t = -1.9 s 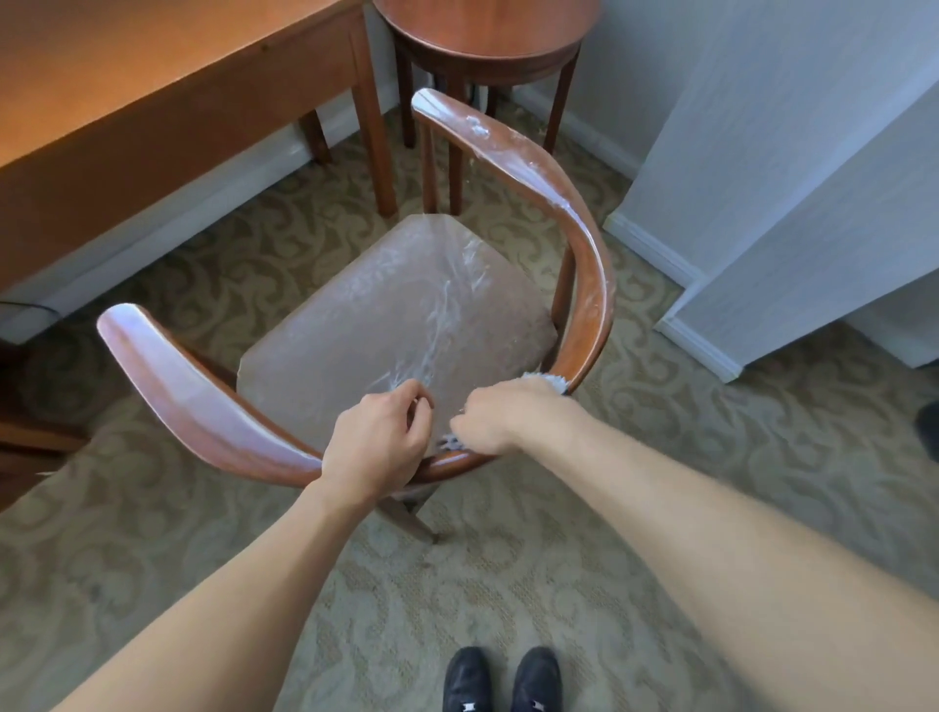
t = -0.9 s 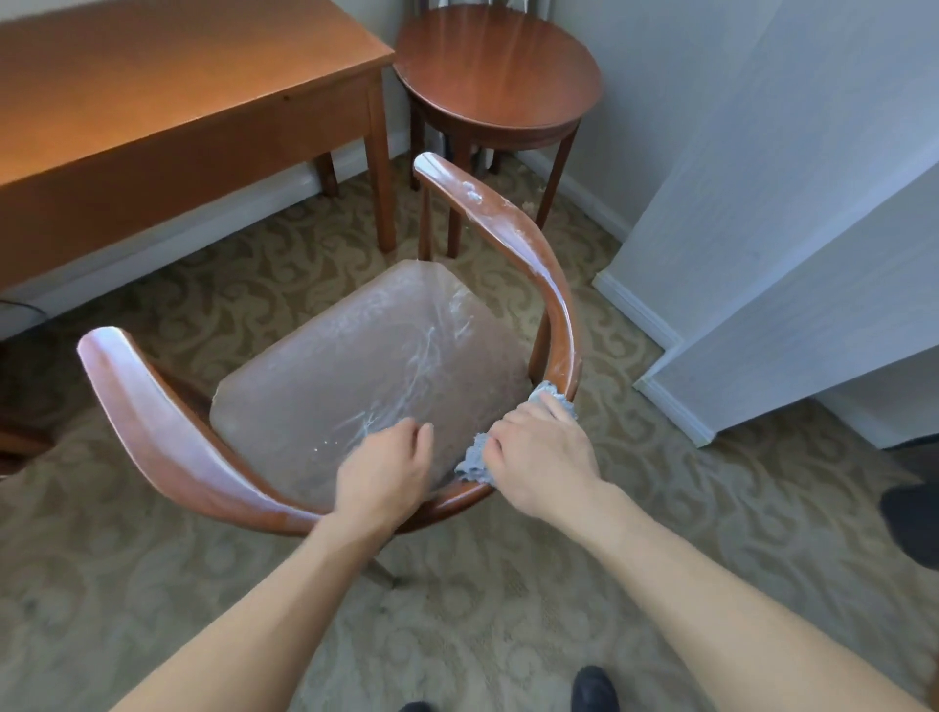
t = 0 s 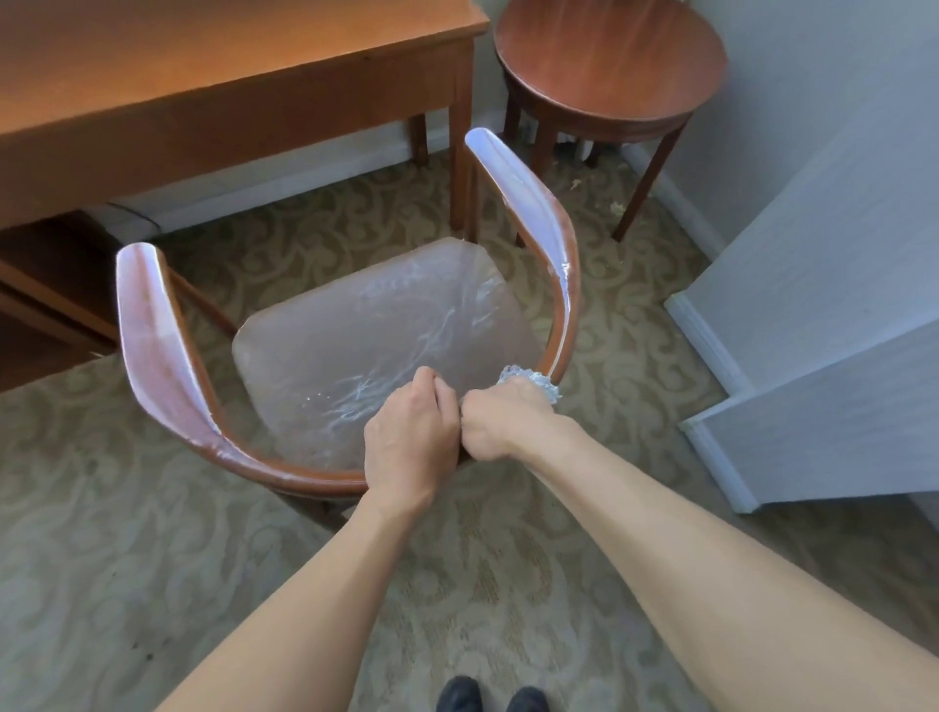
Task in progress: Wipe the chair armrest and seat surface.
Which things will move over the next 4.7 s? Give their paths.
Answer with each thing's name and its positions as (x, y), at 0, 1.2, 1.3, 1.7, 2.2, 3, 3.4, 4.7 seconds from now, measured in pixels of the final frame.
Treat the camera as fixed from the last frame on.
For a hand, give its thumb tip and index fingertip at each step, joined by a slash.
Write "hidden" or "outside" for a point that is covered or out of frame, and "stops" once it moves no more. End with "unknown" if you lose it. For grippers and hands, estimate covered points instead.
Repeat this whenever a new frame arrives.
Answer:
gray cleaning cloth: (525, 385) (519, 384) (520, 381) (554, 267) (560, 249) (490, 176) (497, 187) (573, 266)
left hand: (431, 381)/(435, 404) (439, 390)/(439, 411) (440, 393)/(441, 412) (445, 395)/(443, 415) (547, 265)/(549, 283) (562, 258)/(561, 308) (561, 254)/(565, 303) (545, 256)/(561, 297)
right hand: (480, 420)/(476, 433) (481, 412)/(490, 425) (506, 385)/(509, 402) (538, 288)/(534, 281) (553, 292)/(543, 237) (494, 189)/(491, 152) (503, 202)/(499, 169) (578, 281)/(569, 295)

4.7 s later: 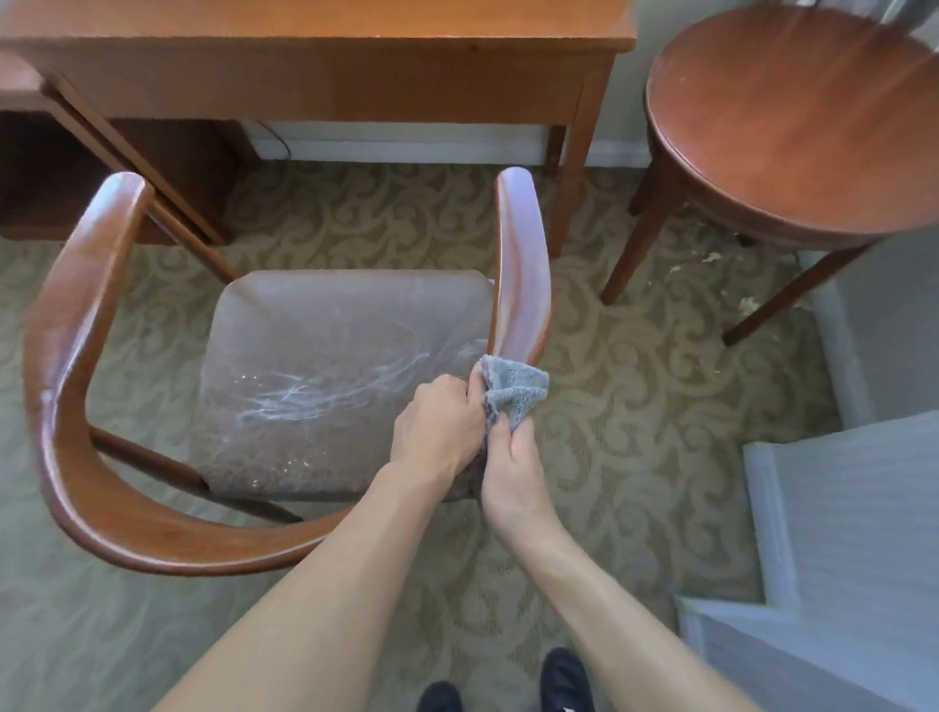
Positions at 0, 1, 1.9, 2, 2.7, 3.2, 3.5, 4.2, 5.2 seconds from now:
gray cleaning cloth: (512, 388) (401, 493) (410, 490) (386, 507) (171, 555) (304, 548) (167, 547) (205, 553) (102, 479)
left hand: (477, 360)/(469, 420) (325, 466)/(318, 508) (320, 462)/(315, 498) (307, 463)/(316, 501) (159, 464)/(179, 487) (159, 464)/(181, 482) (153, 465)/(136, 492) (133, 410)/(147, 418) (112, 400)/(148, 407)
right hand: (503, 410)/(490, 420) (379, 505)/(432, 482) (387, 493)/(419, 478) (368, 515)/(406, 498) (166, 538)/(199, 525) (265, 550)/(323, 520) (165, 535)/(171, 506) (194, 542)/(232, 527) (88, 447)/(131, 444)

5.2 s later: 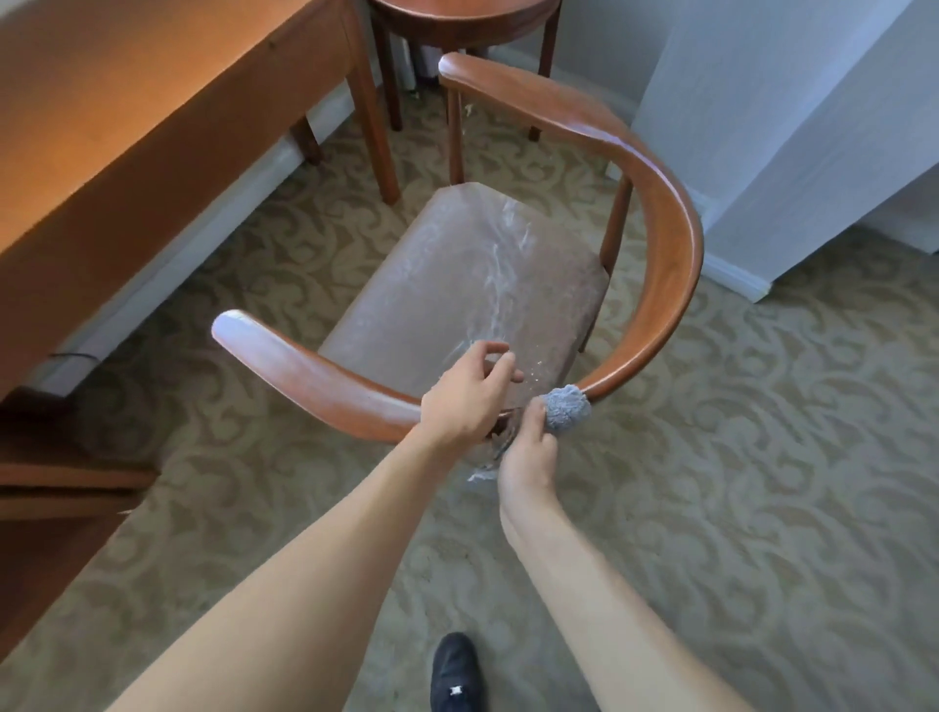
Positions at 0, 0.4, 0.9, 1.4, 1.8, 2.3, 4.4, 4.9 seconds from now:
gray cleaning cloth: (552, 413) (574, 399) (523, 417) (470, 431) (299, 399) (382, 435) (343, 204) (488, 204)
left hand: (507, 356)/(510, 354) (441, 365)/(436, 375) (437, 362)/(433, 372) (439, 359)/(444, 374) (315, 329)/(330, 335) (321, 329)/(331, 337) (368, 172)/(359, 199) (544, 139)/(583, 115)
right hand: (535, 391)/(510, 415) (580, 383)/(576, 402) (497, 404)/(529, 424) (450, 418)/(436, 433) (288, 366)/(252, 370) (404, 408)/(383, 422) (346, 169)/(340, 194) (479, 210)/(464, 206)

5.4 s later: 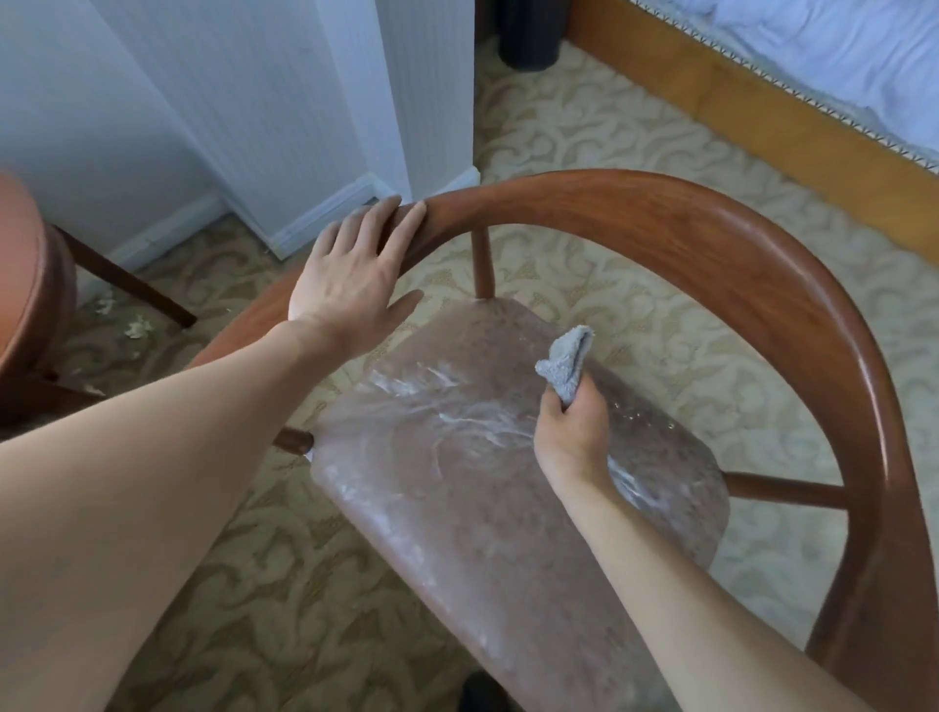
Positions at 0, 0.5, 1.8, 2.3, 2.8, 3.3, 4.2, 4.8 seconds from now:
gray cleaning cloth: (566, 364) (547, 407) (519, 372) (370, 412) (507, 339) (368, 445) (475, 340) (542, 329)
left hand: (420, 290)/(410, 201) (424, 258)/(414, 194) (420, 240)/(406, 196) stops
right hand: (555, 386)/(549, 372) (510, 423)/(552, 384) (494, 388)/(522, 348) (327, 459)/(320, 416) (493, 340)/(510, 306) (331, 513)/(330, 465) (455, 368)/(468, 315) (549, 339)/(556, 300)

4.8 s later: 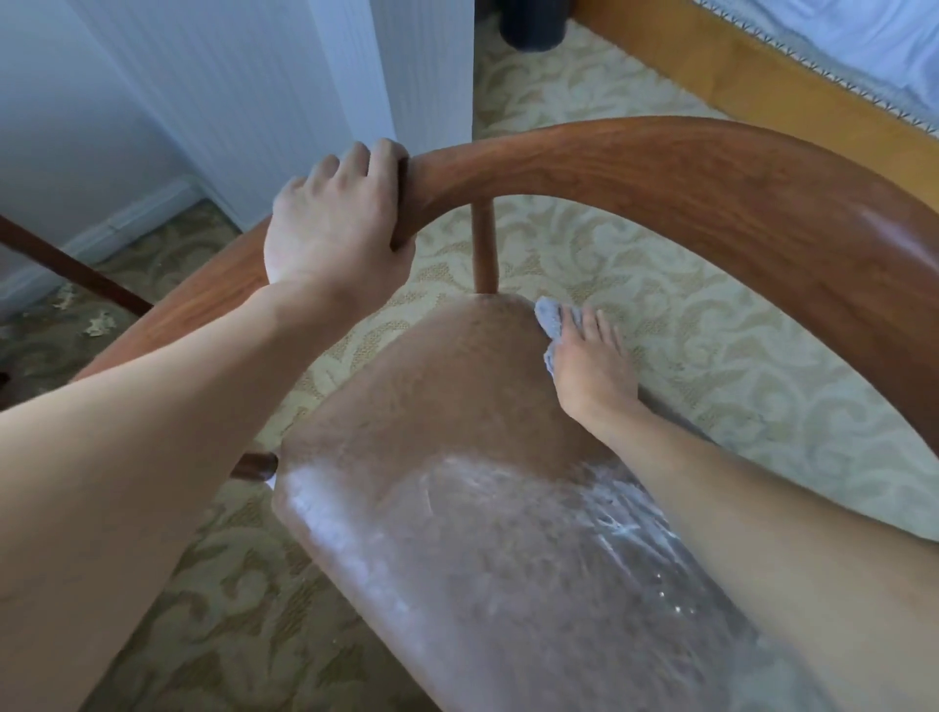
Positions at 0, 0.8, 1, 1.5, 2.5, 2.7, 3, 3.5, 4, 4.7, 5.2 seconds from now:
gray cleaning cloth: (555, 330) (512, 380) (497, 372) (553, 351) (556, 387) (431, 389) (268, 550) (519, 421) (424, 467) (577, 438) (576, 423)
left hand: (397, 217)/(381, 159) (396, 218)/(382, 162) (395, 221)/(382, 163) (390, 220)/(378, 165) (329, 267)/(346, 160) (329, 267)/(350, 162) (324, 266)/(349, 158) (331, 264)/(346, 165) (334, 264)/(344, 157) (365, 279)/(348, 158) (374, 286)/(348, 167)
right hand: (563, 342)/(570, 296) (566, 397)/(564, 372) (509, 390)/(514, 350) (535, 351)/(545, 315) (553, 392)/(576, 350) (430, 396)/(447, 347) (282, 561)/(269, 514) (540, 453)/(526, 372) (447, 489)/(433, 428) (590, 468)/(592, 400) (589, 448)/(597, 388)

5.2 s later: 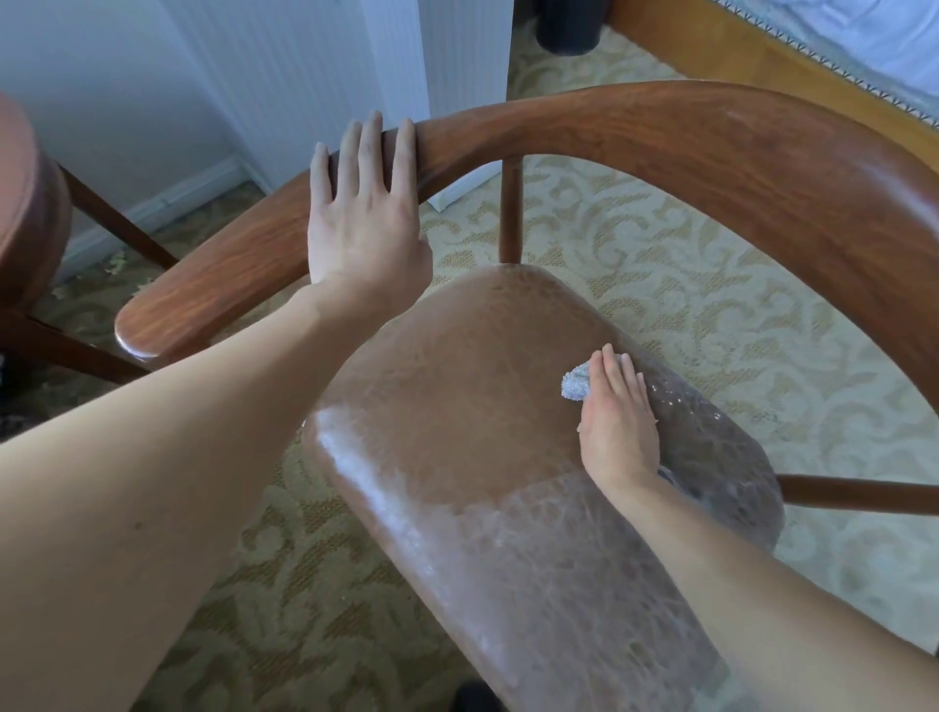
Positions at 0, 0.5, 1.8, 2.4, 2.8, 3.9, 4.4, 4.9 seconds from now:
gray cleaning cloth: (587, 385) (592, 391) (595, 411) (631, 414) (602, 365) (686, 399) (719, 532) (621, 462)
left hand: (411, 231)/(397, 118) (491, 426)/(492, 373) (620, 455)/(608, 394) (628, 433)/(639, 386) (596, 374)/(614, 343) (678, 416)/(703, 384) (661, 552)/(726, 543) (624, 503)/(624, 459)
right hand: (598, 409)/(609, 352) (600, 411)/(605, 348) outside outside outside outside outside outside

